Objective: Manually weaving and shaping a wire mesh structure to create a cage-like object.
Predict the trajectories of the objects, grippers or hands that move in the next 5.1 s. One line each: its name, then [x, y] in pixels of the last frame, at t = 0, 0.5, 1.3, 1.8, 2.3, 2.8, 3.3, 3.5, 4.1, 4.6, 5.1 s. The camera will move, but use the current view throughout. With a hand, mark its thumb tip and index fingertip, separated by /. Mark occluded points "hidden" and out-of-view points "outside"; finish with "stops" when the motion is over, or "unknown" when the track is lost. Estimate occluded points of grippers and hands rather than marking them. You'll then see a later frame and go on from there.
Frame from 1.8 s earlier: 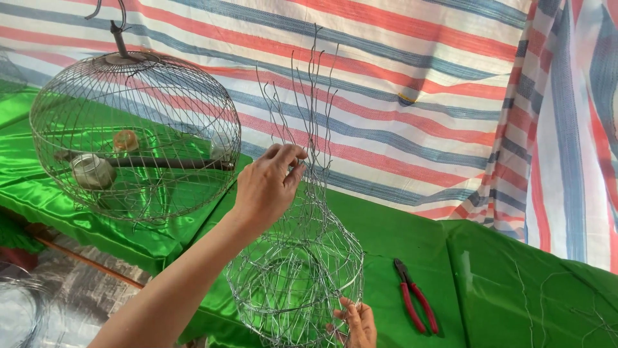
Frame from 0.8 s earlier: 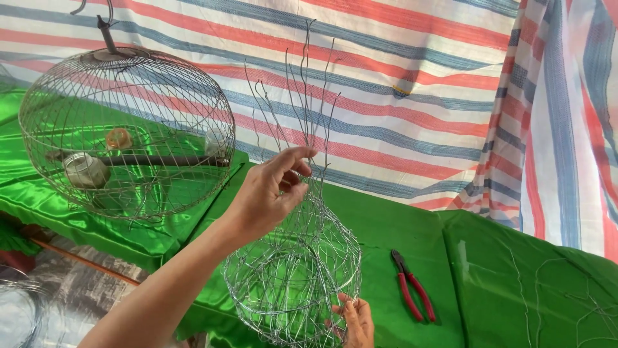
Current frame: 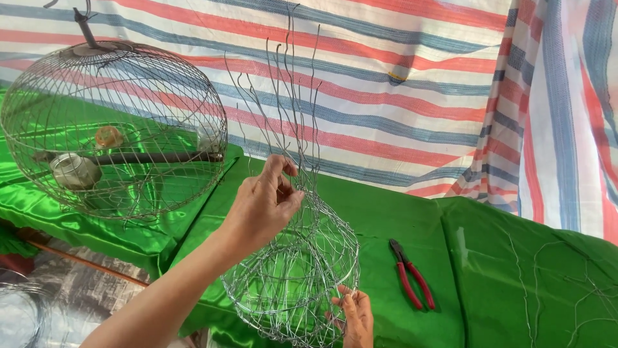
vase-shaped silver wire mesh cage: [293, 253] [292, 251] [292, 255] [292, 256] [293, 259] [285, 264] [268, 266] [263, 269] [253, 272] [254, 258] [255, 240]
left hand: [300, 198]/[294, 179] [294, 197]/[291, 196] [291, 195]/[294, 199] [288, 189]/[295, 188] [291, 192]/[302, 184] [296, 199]/[302, 187] [293, 204]/[297, 194] [292, 206]/[295, 199] [300, 218]/[298, 211] [287, 268]/[280, 256] [287, 254]/[279, 237]
right hand: [350, 295]/[347, 291] [348, 296]/[345, 293] [350, 298]/[346, 293] [351, 299]/[348, 294] [352, 303]/[348, 294] [347, 244]/[346, 230] [300, 195]/[306, 189] [296, 198]/[303, 196] [302, 215]/[308, 204] [305, 231]/[311, 221] [308, 217]/[310, 198]

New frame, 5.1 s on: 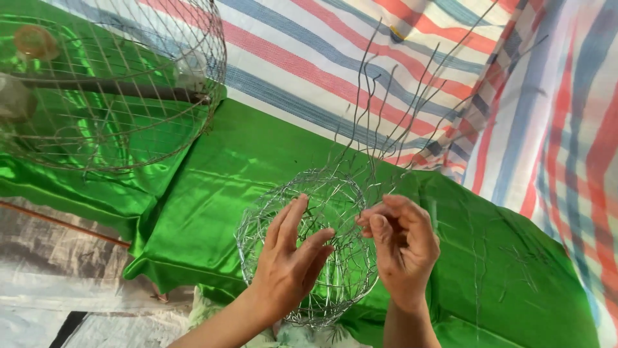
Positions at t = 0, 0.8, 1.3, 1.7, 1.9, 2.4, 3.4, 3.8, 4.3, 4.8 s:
vase-shaped silver wire mesh cage: [311, 236] [328, 242] [332, 224] [328, 202] [323, 203] [339, 198] [352, 195] stops
left hand: [332, 246]/[330, 230] [271, 256]/[240, 217] [283, 243]/[255, 207] [289, 223]/[258, 194] [298, 224]/[261, 189] [345, 198]/[311, 144] [337, 199]/[315, 155] [340, 201]/[317, 158] [343, 200]/[318, 157] [356, 195]/[315, 151]
right hand: [379, 219]/[386, 200] [386, 257]/[394, 230] [400, 237]/[391, 213] [392, 208]/[383, 189] [391, 209]/[382, 190] [391, 216]/[383, 197] [351, 224]/[354, 203] [354, 226]/[362, 203] [345, 229]/[351, 207] [363, 229]/[369, 210]

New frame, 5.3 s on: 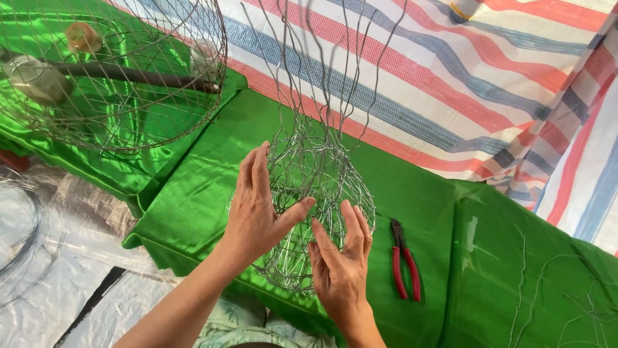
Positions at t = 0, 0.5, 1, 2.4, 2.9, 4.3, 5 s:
left hand: [310, 201]/[264, 145] [309, 200]/[265, 145] [307, 199]/[265, 145] [305, 199]/[263, 146] [307, 200]/[261, 144] [315, 204]/[255, 143] [317, 206]/[253, 137]
right hand: [313, 242]/[314, 222] [312, 242]/[313, 222] [324, 215]/[329, 211] [309, 216]/[313, 205] [324, 219]/[330, 203] [325, 224]/[324, 202] [326, 219]/[325, 197]

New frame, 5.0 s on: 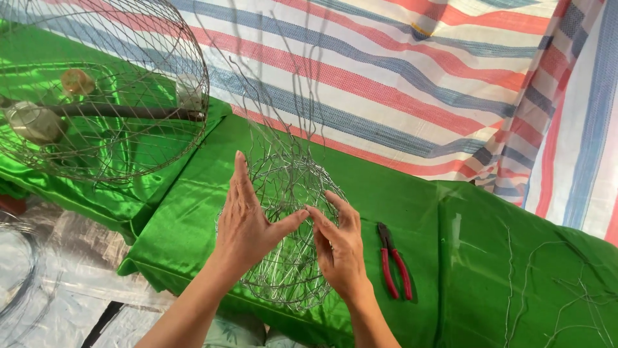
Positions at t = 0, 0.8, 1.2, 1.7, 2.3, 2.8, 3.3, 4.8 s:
vase-shaped silver wire mesh cage: [286, 218] [294, 219] [299, 216] [339, 212] [362, 208] [347, 205] [318, 209] [311, 231]
left hand: [304, 215]/[240, 157] [226, 223]/[205, 182] [224, 241]/[227, 218] [287, 280]/[274, 248] [334, 274]/[303, 230] [304, 271]/[271, 232] [263, 256]/[244, 220] [259, 299]/[227, 254]
right hand: [315, 228]/[311, 206] [364, 237]/[374, 210] [365, 239]/[367, 221] [382, 216]/[356, 201] [384, 215]/[358, 202] [383, 212]/[357, 199] [380, 223]/[361, 206] [371, 249]/[349, 229]

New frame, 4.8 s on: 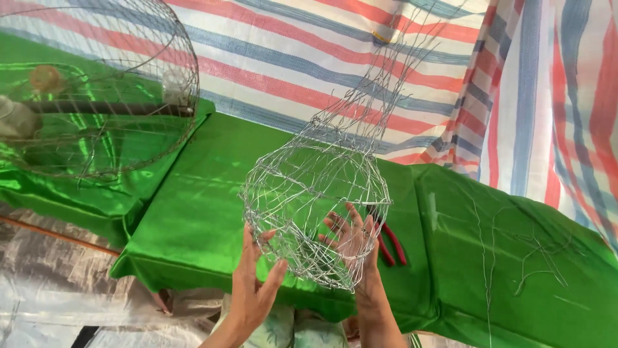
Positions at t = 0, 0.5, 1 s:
left hand: [283, 262]/[248, 222] [288, 249]/[253, 209] [278, 245]/[251, 207]
right hand: [370, 216]/[346, 204] [372, 213]/[351, 208] [390, 217]/[375, 207]

